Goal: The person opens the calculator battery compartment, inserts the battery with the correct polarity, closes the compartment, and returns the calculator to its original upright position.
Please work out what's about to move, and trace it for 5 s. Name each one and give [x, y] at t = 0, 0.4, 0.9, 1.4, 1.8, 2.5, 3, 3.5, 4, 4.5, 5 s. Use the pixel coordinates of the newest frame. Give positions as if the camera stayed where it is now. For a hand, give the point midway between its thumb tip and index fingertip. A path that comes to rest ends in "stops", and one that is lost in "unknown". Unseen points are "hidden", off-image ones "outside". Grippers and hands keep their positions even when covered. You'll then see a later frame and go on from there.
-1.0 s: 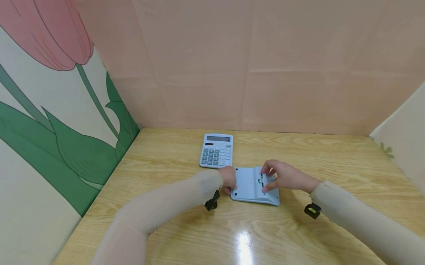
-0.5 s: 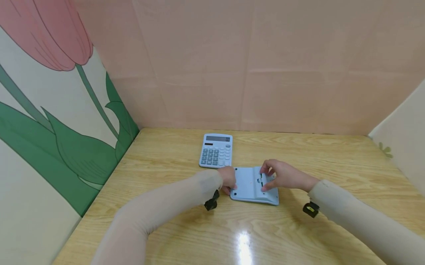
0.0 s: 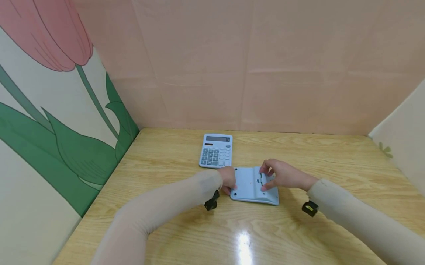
right hand: [268, 182] [268, 182] [268, 182] [268, 182] [267, 181] [266, 181] [267, 180] [270, 172] [270, 175] stops

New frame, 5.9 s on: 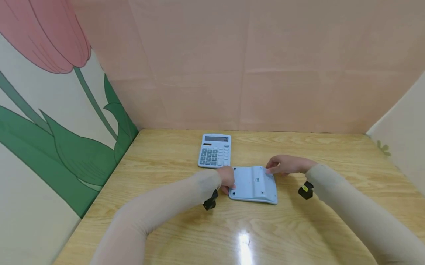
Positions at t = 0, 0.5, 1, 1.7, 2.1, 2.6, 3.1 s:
left hand: [240, 185] [240, 185] [240, 187] [239, 195] [241, 195] [242, 194] [242, 191]

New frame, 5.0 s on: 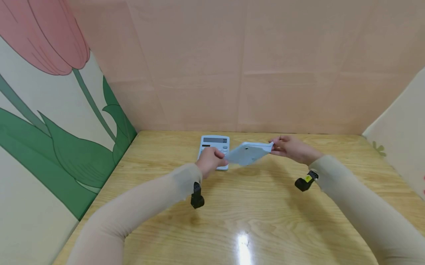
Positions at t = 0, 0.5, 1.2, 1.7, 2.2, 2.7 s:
left hand: [234, 161] [232, 154] [235, 160] [236, 163] [241, 159] [245, 161]
right hand: [280, 143] [279, 144] [278, 144] [278, 143] [278, 135] [280, 132]

